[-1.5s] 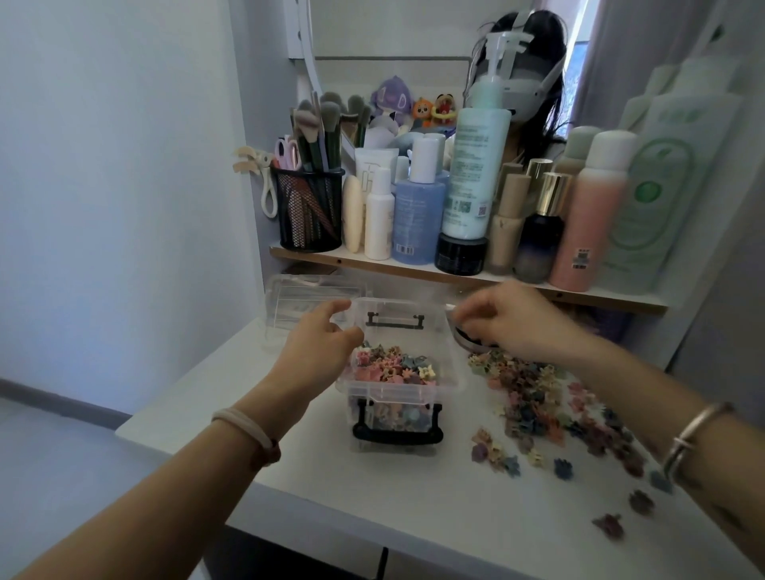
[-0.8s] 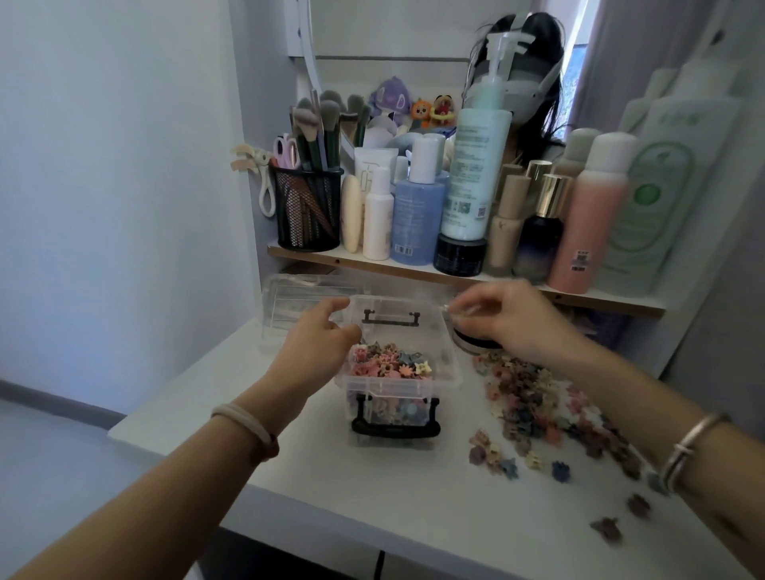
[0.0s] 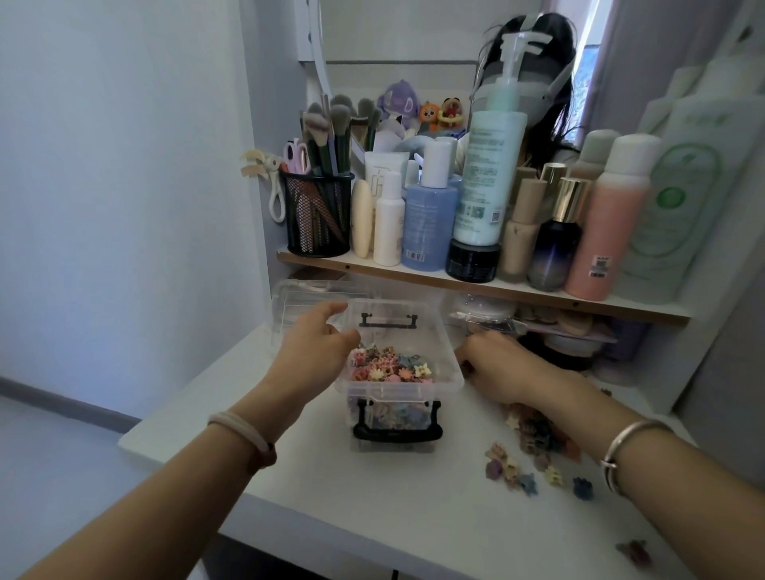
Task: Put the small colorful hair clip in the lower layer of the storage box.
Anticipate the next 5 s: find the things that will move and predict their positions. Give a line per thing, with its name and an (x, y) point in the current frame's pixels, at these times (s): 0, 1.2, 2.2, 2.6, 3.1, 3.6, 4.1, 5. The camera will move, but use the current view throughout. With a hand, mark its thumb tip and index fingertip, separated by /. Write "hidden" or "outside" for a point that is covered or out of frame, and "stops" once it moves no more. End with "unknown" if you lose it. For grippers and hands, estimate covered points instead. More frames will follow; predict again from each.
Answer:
left hand: (357, 325)/(350, 293) (359, 329)/(351, 296) (370, 331)/(363, 297) (371, 331)/(364, 298) (372, 338)/(366, 302) (373, 344)/(364, 307) (370, 348)/(363, 309) (367, 351)/(361, 314)
right hand: (474, 363)/(450, 371) (465, 386)/(463, 375) (438, 313)/(432, 300) (493, 428)/(480, 418) (455, 332)/(447, 309) (502, 434)/(453, 436) (459, 337)/(449, 306) (451, 329)/(448, 320)

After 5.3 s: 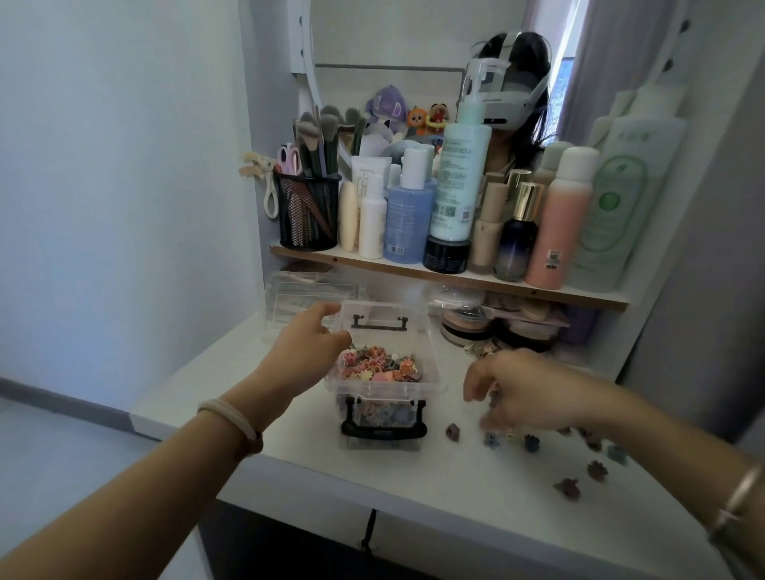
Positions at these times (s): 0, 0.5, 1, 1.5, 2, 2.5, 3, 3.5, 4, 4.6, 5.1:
cream hair clip: (506, 433) (506, 433) (506, 433) (492, 439) (411, 375) hidden hidden hidden hidden hidden hidden
dark blue hair clip: (531, 442) (531, 442) (531, 442) (531, 442) (531, 442) (520, 432) (426, 363) hidden hidden hidden hidden
gray-blue hair clip: (498, 404) (498, 404) (498, 404) (498, 404) (498, 404) (498, 404) (498, 404) (484, 393) hidden hidden hidden
left hand: (351, 330)/(345, 300) (349, 330)/(345, 300) (355, 330)/(348, 300) (354, 331)/(350, 300) (365, 335)/(360, 302) (367, 332)/(361, 300) (375, 333)/(369, 301) (371, 324)/(365, 293) stops
right hand: (473, 420)/(454, 398) (454, 426)/(424, 430) (451, 361)/(442, 342) (478, 439)/(469, 418) (432, 352)/(418, 315) (515, 436)/(491, 400) (431, 339)/(425, 326) (483, 402)/(463, 377) (479, 359)/(453, 356) (480, 373)/(459, 374) (452, 282)/(438, 274)

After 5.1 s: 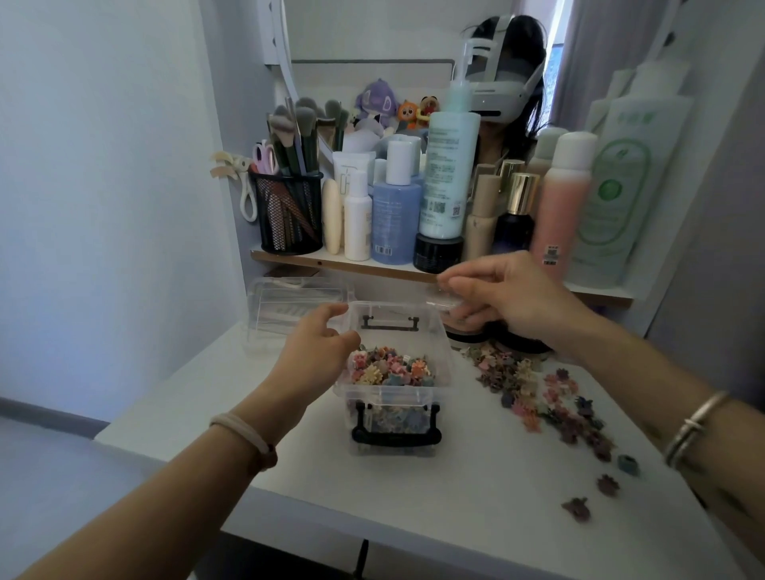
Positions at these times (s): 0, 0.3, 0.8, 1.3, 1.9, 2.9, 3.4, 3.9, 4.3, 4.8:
left hand: (357, 326)/(350, 296) (359, 321)/(351, 291) (357, 323)/(351, 291) (357, 326)/(349, 292) (357, 326)/(349, 293) (363, 333)/(358, 300) (364, 334)/(359, 300) (369, 336)/(363, 302) stops
right hand: (442, 285)/(427, 277) (473, 353)/(451, 351) (469, 380)/(455, 379) (413, 306)/(406, 305) (468, 386)/(451, 385) (479, 405)/(465, 385) (476, 389)/(465, 388) (449, 295)/(437, 282) (490, 375)/(474, 371) (473, 339)/(463, 339)

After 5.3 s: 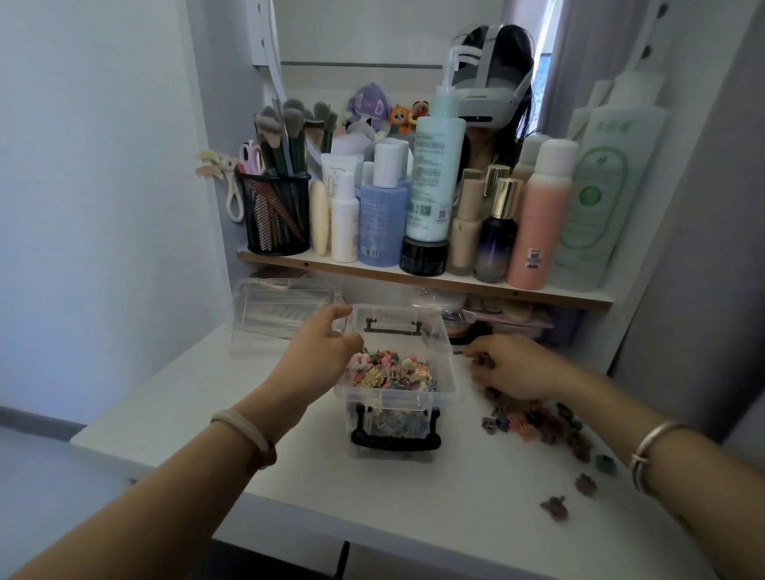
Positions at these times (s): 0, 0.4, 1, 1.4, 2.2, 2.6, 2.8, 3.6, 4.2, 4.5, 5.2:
right hand: (471, 369)/(458, 344) (471, 374)/(458, 369) (458, 328)/(443, 320) (488, 360)/(467, 358) (466, 328)/(452, 318) (490, 354)/(469, 339) (469, 382)/(443, 368) (444, 300)/(432, 294) (461, 402)/(450, 392) (471, 379)/(451, 375) (479, 391)/(468, 386)

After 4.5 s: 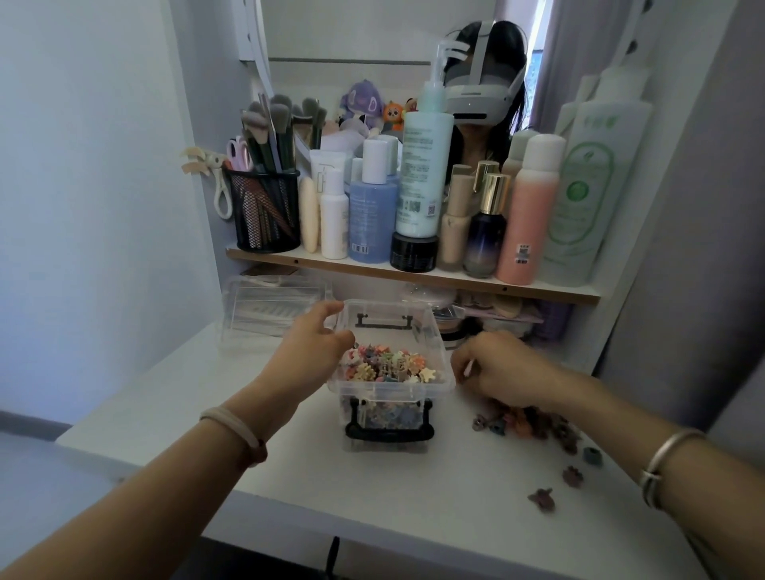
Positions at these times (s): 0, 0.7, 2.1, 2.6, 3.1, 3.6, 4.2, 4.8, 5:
left hand: (350, 325)/(345, 292) (356, 328)/(353, 294) (386, 325)/(381, 295) (384, 327)/(380, 295) (385, 328)/(380, 297) stops
right hand: (461, 374)/(442, 371) (469, 386)/(459, 382) (510, 362)/(491, 360) (526, 385)/(498, 376) (500, 370)/(489, 363) (465, 323)/(448, 296) (488, 390)/(467, 386) (478, 387)/(463, 376) (466, 412)/(461, 396)

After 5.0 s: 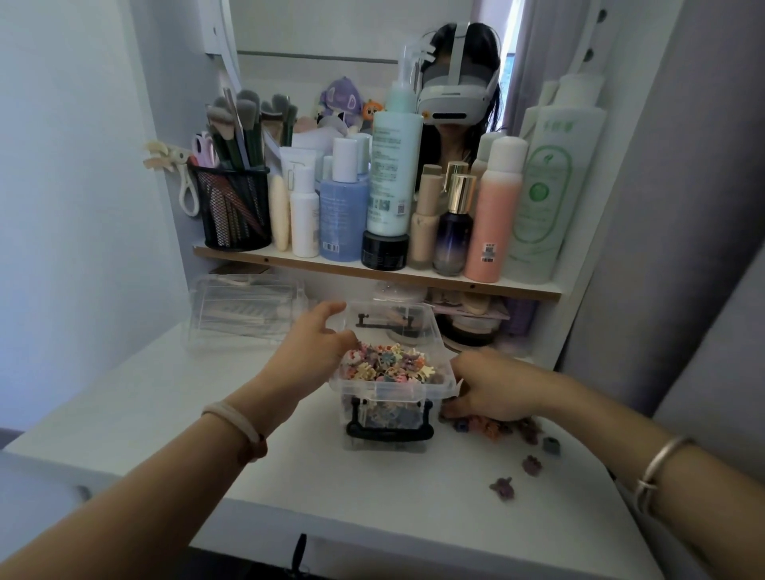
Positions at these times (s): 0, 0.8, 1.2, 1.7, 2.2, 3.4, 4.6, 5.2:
right hand: (433, 406)/(429, 391) (439, 303)/(430, 283) (506, 372)/(504, 375) (474, 383)/(468, 386) (464, 357)/(460, 354) (438, 288)/(425, 278) (478, 340)/(457, 326) (493, 392)/(473, 393)

